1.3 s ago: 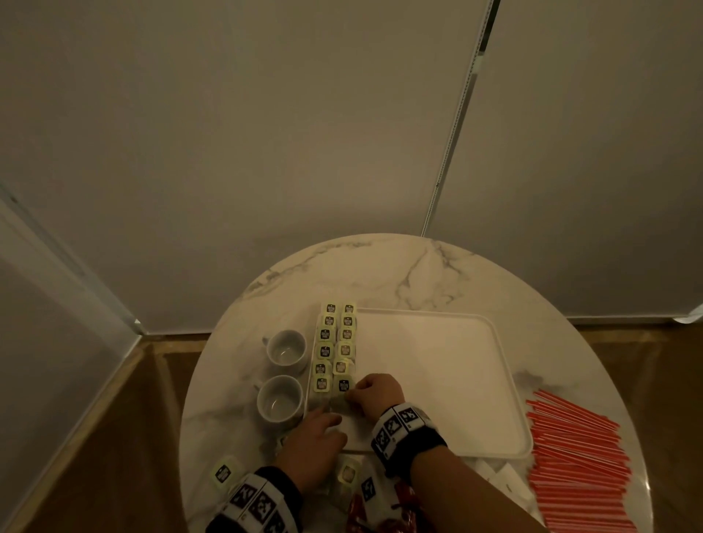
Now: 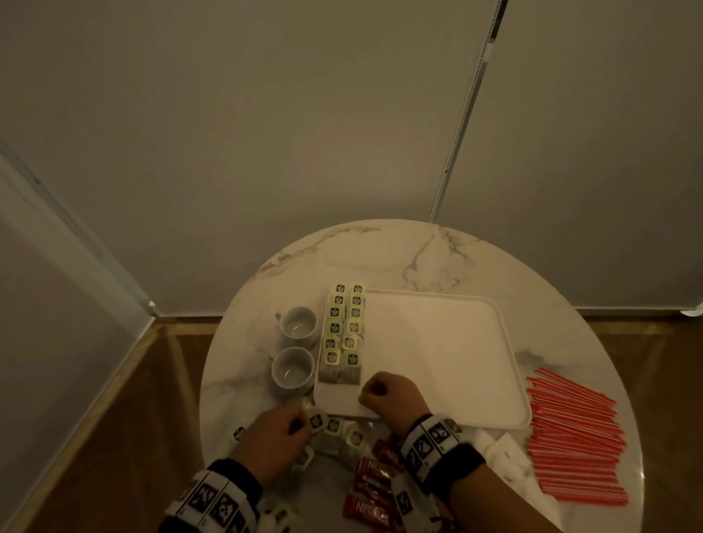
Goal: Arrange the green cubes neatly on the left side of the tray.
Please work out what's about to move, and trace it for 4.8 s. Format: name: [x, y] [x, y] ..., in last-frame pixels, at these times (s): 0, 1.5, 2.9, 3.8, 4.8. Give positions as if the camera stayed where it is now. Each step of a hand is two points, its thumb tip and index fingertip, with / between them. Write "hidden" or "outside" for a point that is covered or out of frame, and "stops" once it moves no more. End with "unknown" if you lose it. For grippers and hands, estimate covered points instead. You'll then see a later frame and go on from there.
green-tagged tea bag: [333, 430] [356, 404] [330, 377] stops
green-tagged tea bag: [315, 422] [328, 404] [318, 422] [347, 396] [349, 376]
left hand: [311, 424]/[308, 431] [341, 411]/[340, 394] [314, 431]/[327, 426] [347, 407]/[340, 389] [329, 422]/[334, 420]
right hand: [360, 396]/[364, 394] [359, 395]/[349, 381] [344, 366]/[340, 360] [353, 389]/[354, 393] [359, 363]/[361, 357]

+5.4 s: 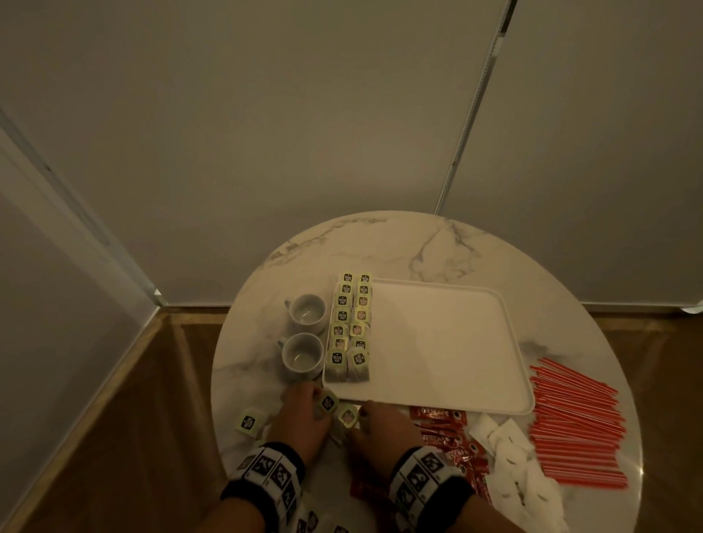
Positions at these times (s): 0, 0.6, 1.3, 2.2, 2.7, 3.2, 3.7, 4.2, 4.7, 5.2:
green-tagged tea bag: [346, 420] [345, 432] [348, 429] [350, 417] [347, 364] [356, 358] [360, 366] [363, 381] [360, 393] [362, 376]
green-tagged tea bag: [326, 404] hidden hidden hidden hidden hidden hidden [326, 372] [324, 374] [322, 367]
left hand: [329, 410]/[324, 394] [326, 411]/[321, 413] [342, 438]/[339, 409] [357, 397]/[360, 405] [327, 344]/[335, 367] [328, 344]/[345, 363] [336, 345]/[352, 367] [345, 367]/[353, 386] [346, 367]/[354, 390] [342, 358]/[359, 371]
right hand: [350, 420]/[359, 414] [339, 438]/[352, 411] [344, 437]/[357, 421] [393, 359]/[406, 347] [368, 417]/[362, 416] [372, 421]/[368, 400] [379, 376]/[363, 363] [373, 363]/[363, 350] [350, 362]/[354, 360] [380, 358]/[373, 357]

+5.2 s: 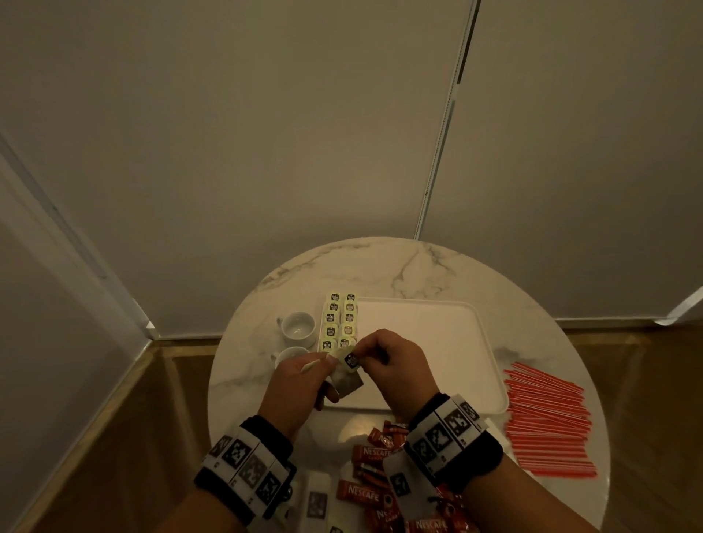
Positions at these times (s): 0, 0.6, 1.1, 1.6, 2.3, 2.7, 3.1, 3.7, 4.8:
green-tagged tea bag: [346, 374] [352, 372] [353, 373] [354, 370] [352, 371] [353, 397] [343, 406] [324, 385] [329, 383]
green-tagged tea bag: [311, 365] [317, 364] [319, 363] [320, 362] [323, 363] [324, 385] [317, 402] [313, 411] [319, 414]
left hand: [328, 356]/[343, 367] [334, 352]/[349, 360] [338, 352]/[352, 358] [337, 350]/[352, 358] [341, 354]/[353, 355] [344, 377]/[352, 389] [336, 405]/[336, 414] [323, 407]/[331, 394] [327, 408]/[335, 384]
right hand: [361, 356]/[355, 354] [372, 347]/[359, 345] [373, 347]/[359, 346] [369, 347]/[355, 344] [366, 352]/[356, 342] [350, 380]/[354, 383] [350, 393]/[350, 395] [333, 374]/[331, 378] [343, 386]/[339, 388]

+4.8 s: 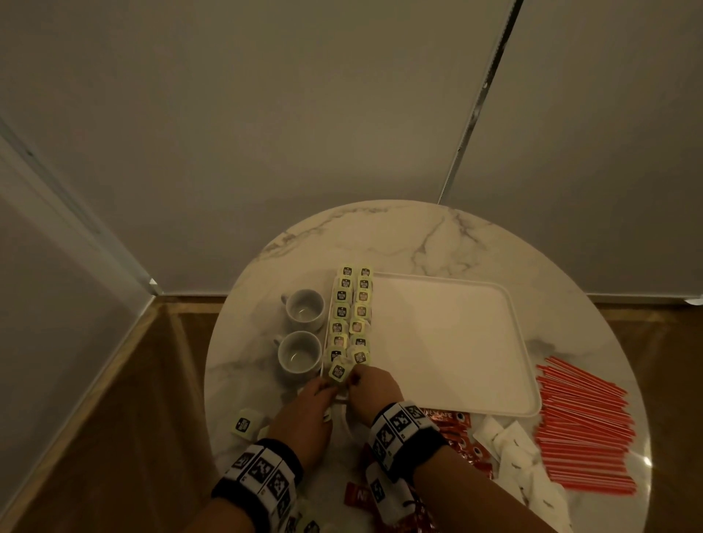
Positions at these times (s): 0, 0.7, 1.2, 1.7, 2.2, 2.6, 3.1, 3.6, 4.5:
green-tagged tea bag: [327, 414] [328, 413] [335, 409] [351, 377] [368, 369] [361, 372] [361, 374] [358, 385] hidden
left hand: [336, 406]/[346, 377] [331, 411]/[335, 370] [339, 411]/[342, 382] [354, 388]/[343, 364] [351, 398]/[365, 376] [345, 401]/[349, 368] [353, 403]/[362, 379] [338, 406]/[342, 380] [336, 414]/[339, 371]
right hand: [354, 378]/[350, 378] [348, 375]/[349, 377] [360, 371]/[360, 379] [361, 375]/[363, 379] [378, 369]/[377, 371] [369, 373]/[368, 374] [370, 373]/[370, 374] [353, 354]/[354, 351] [340, 348]/[344, 348]

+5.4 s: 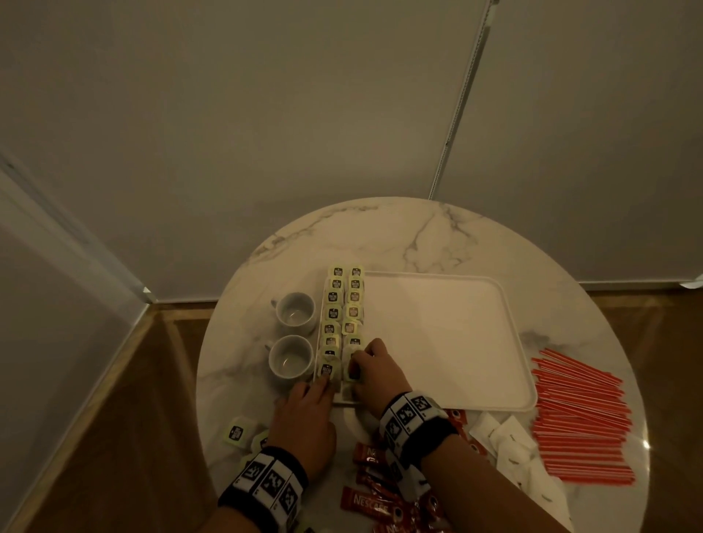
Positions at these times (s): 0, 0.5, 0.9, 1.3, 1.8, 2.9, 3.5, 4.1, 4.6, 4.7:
green-tagged tea bag: hidden hidden hidden hidden outside [335, 430] [381, 331] [354, 338] [334, 349] [330, 343]
green-tagged tea bag: [261, 443] [261, 443] [263, 445] [265, 447] [267, 450] [318, 392] [343, 312] [322, 314] [300, 327] [297, 321]
left hand: [329, 415]/[336, 376] [329, 419]/[336, 378] [329, 417]/[338, 380] [309, 401]/[312, 392] [275, 479]/[252, 467] [331, 411]/[341, 396] [373, 319]/[377, 310] [345, 315]/[353, 315] [324, 327]/[332, 339] [319, 322]/[323, 342]
right hand: [355, 380]/[355, 371] [356, 379]/[358, 371] [355, 379]/[358, 375] [356, 386]/[364, 381] outside/[321, 515] [342, 428]/[338, 414] [388, 324]/[389, 309] [439, 333]/[433, 329] [447, 356]/[427, 341] [439, 382]/[414, 371]

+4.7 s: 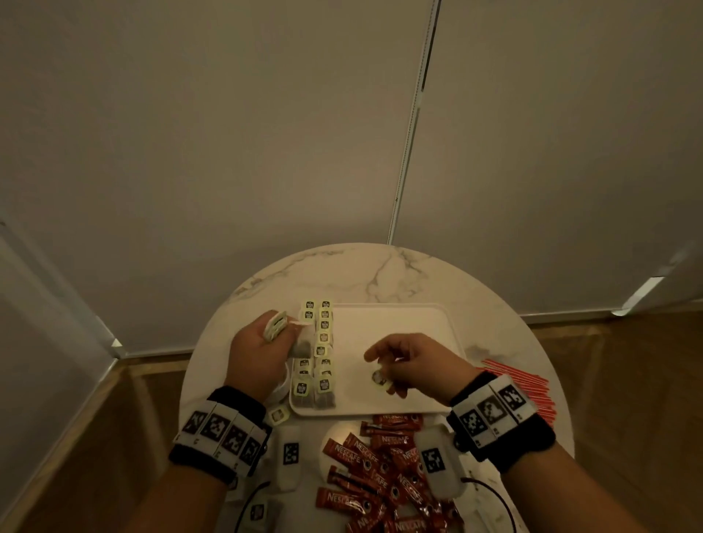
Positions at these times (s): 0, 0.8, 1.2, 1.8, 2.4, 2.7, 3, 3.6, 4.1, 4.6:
green-tagged tea bag: [302, 342] [323, 339] [350, 338] [338, 323] [312, 321] [343, 353] [355, 363] [353, 365] [351, 354] [352, 351]
green-tagged tea bag: [277, 325] [289, 330] [312, 323] [297, 315] [279, 322] [314, 334] [326, 346] [321, 344] [326, 363] [322, 343]
left hand: [294, 325]/[297, 339] [308, 321]/[312, 336] [334, 322]/[339, 322] [319, 308]/[329, 311] [299, 309]/[304, 311] [335, 338]/[338, 335] [349, 350]/[348, 346] [343, 340]/[348, 337] [336, 338]/[350, 338] [338, 337]/[345, 337]
right hand: [387, 368]/[368, 361] [397, 355]/[392, 339] [365, 390]/[365, 386] [360, 375]/[350, 365] [360, 381]/[363, 373] [362, 331]/[360, 328] [356, 322]/[356, 314] [360, 347]/[360, 346] [358, 355]/[358, 351] [361, 347]/[368, 354]

